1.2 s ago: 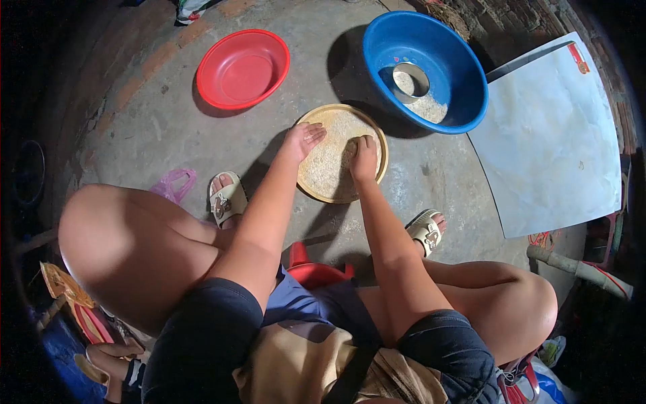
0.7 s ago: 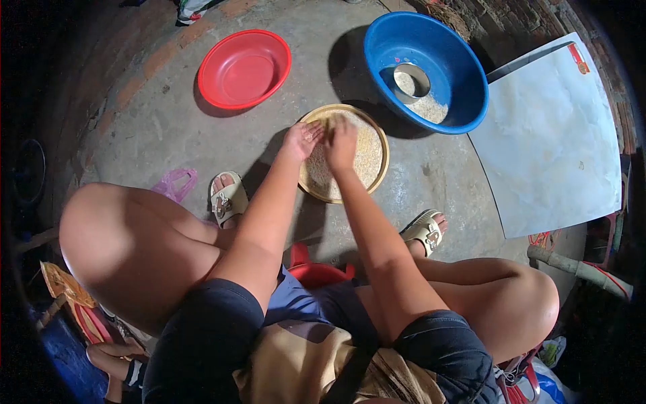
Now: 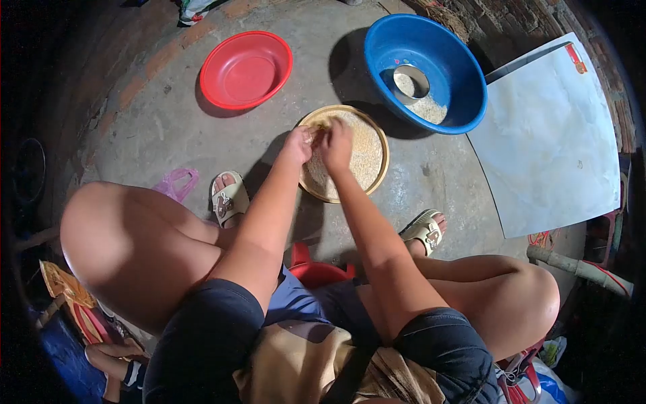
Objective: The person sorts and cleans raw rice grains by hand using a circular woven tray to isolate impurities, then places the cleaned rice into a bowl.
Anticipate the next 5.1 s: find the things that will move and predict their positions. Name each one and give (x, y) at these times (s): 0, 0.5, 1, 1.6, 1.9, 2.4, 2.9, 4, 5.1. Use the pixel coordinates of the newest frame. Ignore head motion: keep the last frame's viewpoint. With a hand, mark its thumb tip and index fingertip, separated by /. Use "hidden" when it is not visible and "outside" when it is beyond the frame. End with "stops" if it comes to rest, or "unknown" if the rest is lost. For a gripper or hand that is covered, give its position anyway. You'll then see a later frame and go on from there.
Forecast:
left hand: (306, 126)/(319, 127) (308, 128)/(321, 129) (303, 129)/(315, 129) (305, 130)/(317, 131) (310, 129)/(318, 129) (371, 145)/(365, 141) (332, 155)/(332, 133) (343, 153)/(341, 131) (334, 158)/(329, 137)
right hand: (327, 133)/(331, 121) (329, 139)/(328, 134) (335, 148)/(334, 142) (346, 151)/(345, 142) (315, 141)/(314, 132) (370, 137)/(362, 132) (378, 91)/(378, 104) (363, 153)/(375, 139) (459, 128)/(447, 125)

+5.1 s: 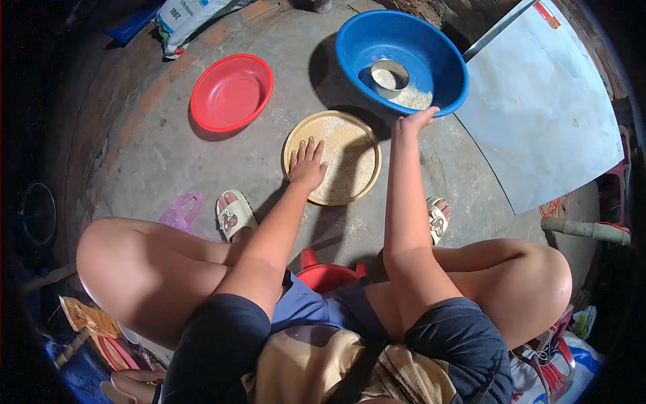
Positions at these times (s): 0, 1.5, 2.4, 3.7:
round woven tray: (331, 158) (320, 148) (352, 143) (343, 145)
blue plastic basin: (402, 63) (384, 40) stops
left hand: (326, 162)/(319, 143) (275, 148)/(269, 149) (310, 143)/(302, 144) (348, 168)/(353, 164)
right hand: (441, 110)/(430, 109) (367, 146)/(374, 143) (400, 149)/(403, 149) (384, 150)/(388, 146)

